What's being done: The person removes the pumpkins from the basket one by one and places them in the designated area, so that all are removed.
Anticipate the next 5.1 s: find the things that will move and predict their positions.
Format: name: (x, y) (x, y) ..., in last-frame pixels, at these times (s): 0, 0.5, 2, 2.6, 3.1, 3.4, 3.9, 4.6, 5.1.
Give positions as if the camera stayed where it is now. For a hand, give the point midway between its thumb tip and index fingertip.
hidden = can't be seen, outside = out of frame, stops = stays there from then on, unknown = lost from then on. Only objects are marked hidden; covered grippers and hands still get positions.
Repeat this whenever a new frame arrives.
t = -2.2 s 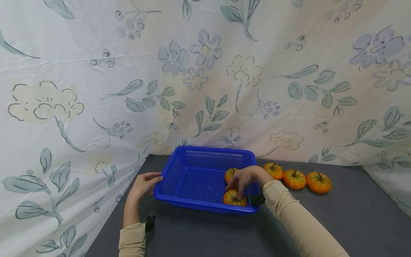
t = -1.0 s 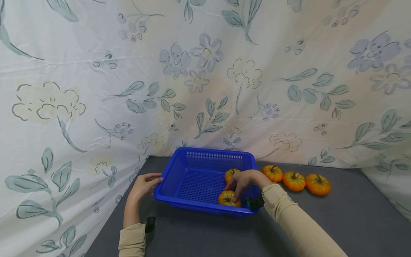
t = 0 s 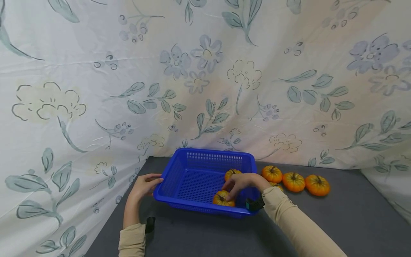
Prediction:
small orange pumpkin: (224, 200) (224, 200) (222, 182) (236, 175) (250, 168) (259, 170) (274, 175) (292, 188) (296, 193)
right hand: (225, 195) (225, 198) (225, 179) (239, 172) (254, 167) (263, 168) (280, 174) (298, 186) (302, 192)

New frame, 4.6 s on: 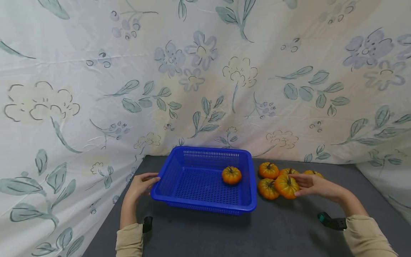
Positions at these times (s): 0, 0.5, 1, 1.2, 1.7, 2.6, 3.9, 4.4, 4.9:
small orange pumpkin: (287, 186) (292, 191) stops
right hand: (295, 183) (298, 188) (301, 191) (300, 189) (297, 181) (282, 169) (249, 152) (235, 149) (224, 153)

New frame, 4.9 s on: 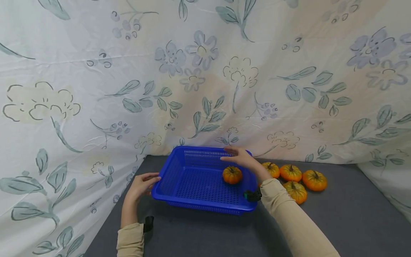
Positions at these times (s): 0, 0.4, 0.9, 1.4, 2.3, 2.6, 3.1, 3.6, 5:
small orange pumpkin: (232, 175) (232, 175) (232, 176) (229, 175) (224, 174) (224, 170) (228, 164) (241, 162) (303, 176)
right hand: (225, 153) (224, 159) (226, 167) (229, 173) (227, 173) (226, 169) (230, 163) (244, 160) (308, 174)

